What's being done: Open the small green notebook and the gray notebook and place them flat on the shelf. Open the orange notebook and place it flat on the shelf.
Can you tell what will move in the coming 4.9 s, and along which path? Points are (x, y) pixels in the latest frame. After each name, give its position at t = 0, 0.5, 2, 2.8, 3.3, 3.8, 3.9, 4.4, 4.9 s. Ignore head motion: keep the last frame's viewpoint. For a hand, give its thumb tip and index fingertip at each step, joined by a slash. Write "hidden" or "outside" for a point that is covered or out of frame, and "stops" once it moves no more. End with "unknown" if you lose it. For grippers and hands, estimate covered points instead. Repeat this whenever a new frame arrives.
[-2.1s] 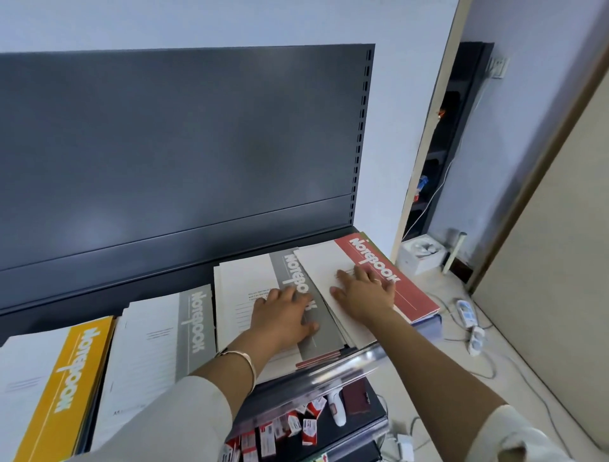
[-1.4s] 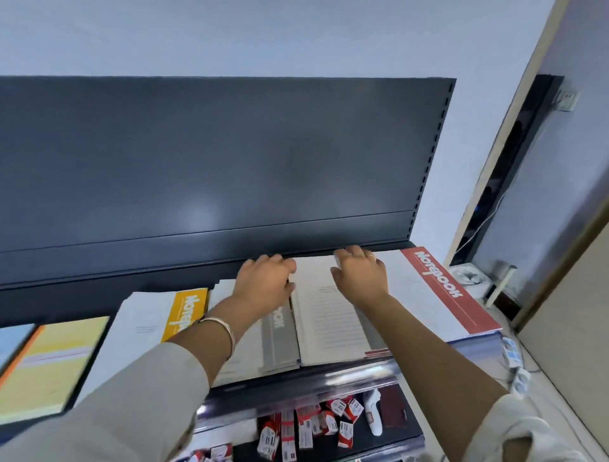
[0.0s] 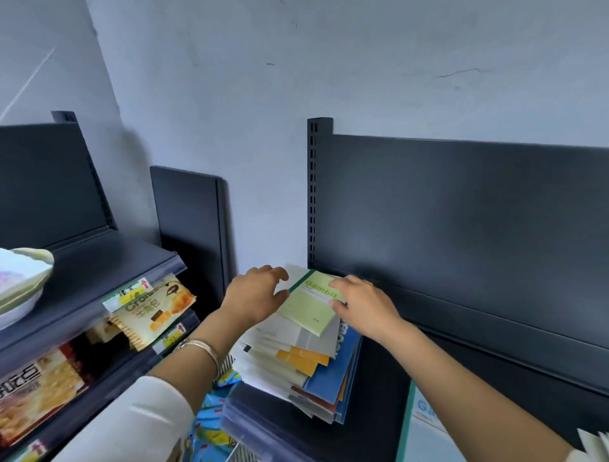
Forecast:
small green Gambit notebook: (310, 301) (298, 300) (303, 272) (528, 432) outside outside outside stops
gray-striped notebook: (303, 333) (303, 333) (328, 303) outside outside outside outside outside outside
left hand: (288, 285)/(287, 270) (293, 293)/(280, 291) (284, 263)/(288, 252) (491, 411)/(499, 378) outside/(519, 452) outside outside (480, 404)/(481, 374) (280, 302)/(288, 285)
right hand: (330, 296)/(328, 277) (298, 298)/(308, 282) (353, 284)/(354, 281) outside outside outside outside (571, 435)/(568, 403) (326, 324)/(334, 309)

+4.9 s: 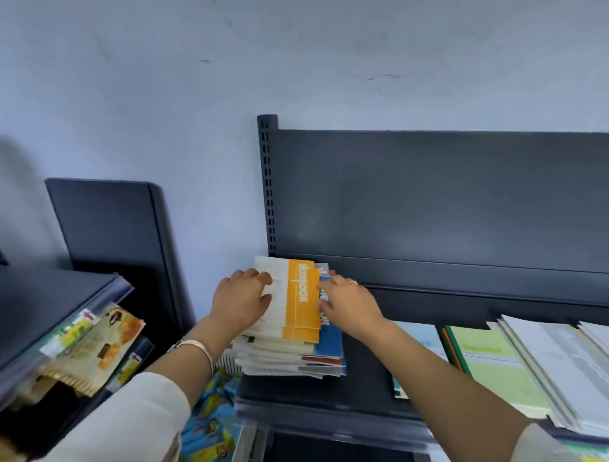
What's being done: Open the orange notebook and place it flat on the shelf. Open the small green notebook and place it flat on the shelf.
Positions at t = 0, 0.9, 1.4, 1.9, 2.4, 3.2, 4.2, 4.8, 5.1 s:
orange-striped notebook: (285, 295) (303, 278) (306, 272) (460, 268) outside outside (608, 354) stops
orange-striped notebook: (290, 335) (283, 324) (272, 309) (410, 285) (601, 360) (576, 376) (574, 369) stops
left hand: (271, 288)/(271, 273) (270, 297)/(255, 284) (251, 285)/(248, 278) (392, 270)/(390, 259) (578, 338)/(565, 301) outside outside (343, 323)/(336, 308) (278, 317)/(273, 301)
right hand: (318, 296)/(318, 283) (329, 282)/(335, 278) (333, 268)/(335, 270) (518, 282)/(510, 279) outside outside outside (413, 319)/(399, 300) (346, 310)/(335, 294)

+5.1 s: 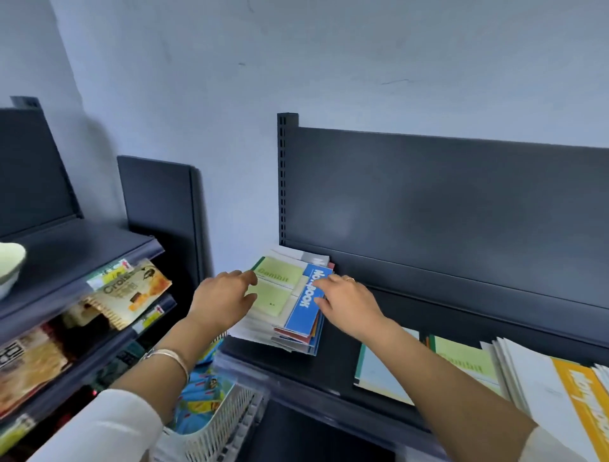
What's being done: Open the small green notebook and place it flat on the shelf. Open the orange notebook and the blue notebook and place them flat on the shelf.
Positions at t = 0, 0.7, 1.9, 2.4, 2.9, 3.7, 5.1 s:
small green Gambit notebook: (272, 286) (268, 289) (253, 256) (385, 309) (395, 356) stops
small beige Gambit notebook: (290, 305) (290, 305) (273, 269) (443, 321) (468, 369) (468, 377) (468, 377)
blue-striped notebook: (304, 303) (304, 303) (304, 303) (304, 303) (304, 303) (304, 303) (325, 282)
left hand: (257, 287)/(257, 274) (261, 279)/(246, 268) (241, 247)/(234, 244) (371, 291)/(367, 276) (371, 343)/(380, 327) (416, 373)/(416, 351) (274, 279)/(262, 257)
right hand: (317, 292)/(314, 278) (292, 291)/(304, 278) (283, 264)/(278, 256) (472, 322)/(459, 309) (503, 365)/(495, 346) (446, 370)/(446, 357) (341, 277)/(352, 278)

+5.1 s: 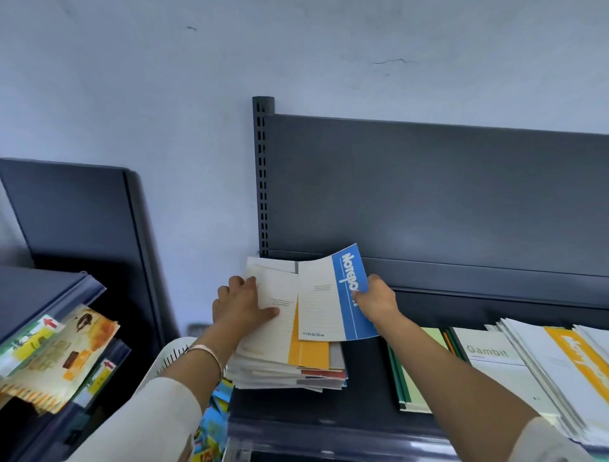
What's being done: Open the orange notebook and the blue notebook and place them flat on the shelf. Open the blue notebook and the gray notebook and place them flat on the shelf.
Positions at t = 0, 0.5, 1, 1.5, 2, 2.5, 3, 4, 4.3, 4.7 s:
blue-striped notebook: (335, 295) (321, 291) (484, 295) outside outside outside outside stops
orange-striped notebook: (284, 319) (267, 308) (397, 292) (548, 351) (572, 383) (564, 379) (568, 364) stops
left hand: (277, 305)/(253, 279) (253, 287)/(248, 270) (397, 273)/(389, 256) (541, 333)/(524, 303) (564, 364)/(554, 336) outside/(607, 369) outside/(608, 366) (442, 330)/(428, 312) (312, 321)/(304, 300) (262, 298)/(256, 285)
right hand: (353, 287)/(363, 286) (344, 282)/(351, 280) (516, 295)/(515, 287) outside outside outside outside (477, 325)/(457, 302) (379, 324)/(364, 301) (312, 303)/(301, 286)

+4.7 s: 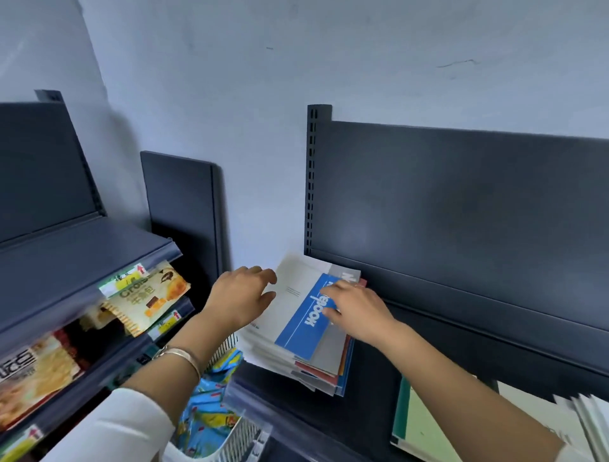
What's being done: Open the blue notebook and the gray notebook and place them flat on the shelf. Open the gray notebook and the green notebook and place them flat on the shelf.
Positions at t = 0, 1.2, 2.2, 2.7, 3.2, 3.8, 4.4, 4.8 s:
blue-striped notebook: (293, 310) (278, 287) (466, 350) outside outside outside outside outside
gray-striped notebook: (306, 286) (321, 309) (543, 384) outside outside outside outside outside
left hand: (276, 285)/(276, 274) (265, 259)/(264, 246) (436, 309)/(438, 285) (591, 413)/(584, 375) outside outside outside outside
right hand: (323, 304)/(320, 285) (332, 287)/(337, 286) (584, 382)/(570, 374) outside outside outside outside outside

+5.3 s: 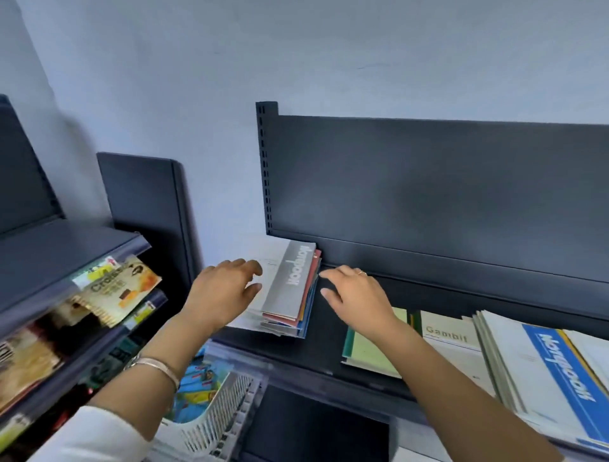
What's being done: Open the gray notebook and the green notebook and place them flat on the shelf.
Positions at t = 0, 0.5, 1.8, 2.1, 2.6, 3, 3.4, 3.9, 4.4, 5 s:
large gray-striped notebook: (274, 276) (274, 276) (258, 266) (256, 267) (278, 258) (369, 286) (577, 386) outside outside outside
large olive-green-striped notebook: hidden hidden (301, 284) (294, 269) (307, 256) (430, 293) outside outside outside outside
left hand: (263, 277)/(264, 265) (247, 258)/(247, 248) (233, 241)/(229, 234) (229, 242)/(225, 236) (247, 239)/(244, 229) (336, 253)/(337, 247) (531, 342)/(533, 317) outside outside outside
right hand: (322, 284)/(318, 267) (284, 273)/(284, 260) (304, 255)/(308, 252) (302, 242)/(300, 245) (311, 248)/(306, 245) (449, 291)/(444, 283) outside outside outside outside

